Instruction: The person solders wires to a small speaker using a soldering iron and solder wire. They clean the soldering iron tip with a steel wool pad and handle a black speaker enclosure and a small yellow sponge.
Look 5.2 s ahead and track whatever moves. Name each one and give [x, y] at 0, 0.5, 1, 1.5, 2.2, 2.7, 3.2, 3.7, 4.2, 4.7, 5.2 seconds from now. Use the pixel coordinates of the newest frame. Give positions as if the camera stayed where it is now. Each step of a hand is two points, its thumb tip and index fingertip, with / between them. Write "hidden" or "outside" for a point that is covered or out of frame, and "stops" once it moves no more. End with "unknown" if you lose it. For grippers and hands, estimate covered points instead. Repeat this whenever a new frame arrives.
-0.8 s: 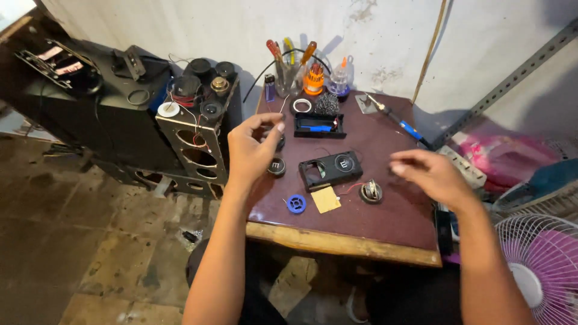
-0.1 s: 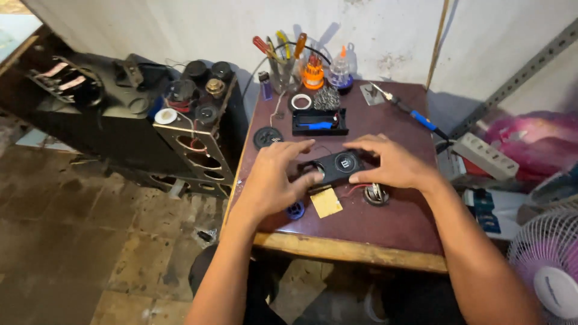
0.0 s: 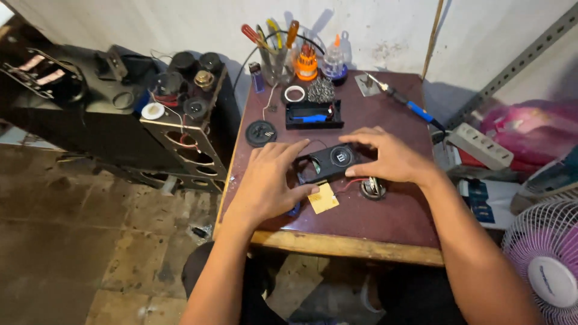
small yellow sponge: [323, 199] [323, 199] [321, 199] [326, 201] [336, 191] [344, 174] [347, 177] [348, 177] [347, 184] [331, 168] outside
left hand: [311, 189]/[307, 142] [308, 187]/[305, 143] [310, 198]/[312, 187] [312, 212]/[313, 196] [328, 193]/[332, 184] [342, 190]/[341, 159] [341, 190]/[339, 157] [340, 190]/[338, 159] [339, 179]/[340, 184] [314, 167]/[310, 176] [277, 138]/[269, 165]
right hand: [349, 177]/[343, 141] [320, 219]/[321, 206] [351, 202]/[349, 190] [365, 194]/[365, 185] [346, 191]/[341, 182] [361, 180]/[358, 171] [352, 186]/[357, 166] [350, 183]/[354, 167] [357, 185]/[354, 183] [344, 167]/[351, 168] outside

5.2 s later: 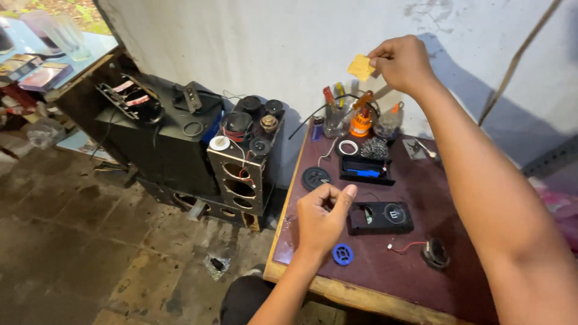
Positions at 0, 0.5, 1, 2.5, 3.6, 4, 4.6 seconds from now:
small yellow sponge: [361, 67] [342, 104] stops
small round speaker with red wire: [436, 252] [436, 252] [444, 251] [482, 238] [496, 240] [488, 232] [482, 230]
left hand: [350, 187]/[338, 211] [338, 185]/[324, 206] [345, 199]/[342, 189] [423, 252]/[421, 252] [381, 234]/[385, 198] [369, 241]/[360, 196] [384, 242]/[380, 186]
right hand: [371, 61]/[370, 61] [412, 63]/[411, 62] [428, 265]/[428, 226] [447, 261]/[452, 227] [468, 265]/[470, 224] [464, 252]/[472, 215] [457, 248]/[463, 214]

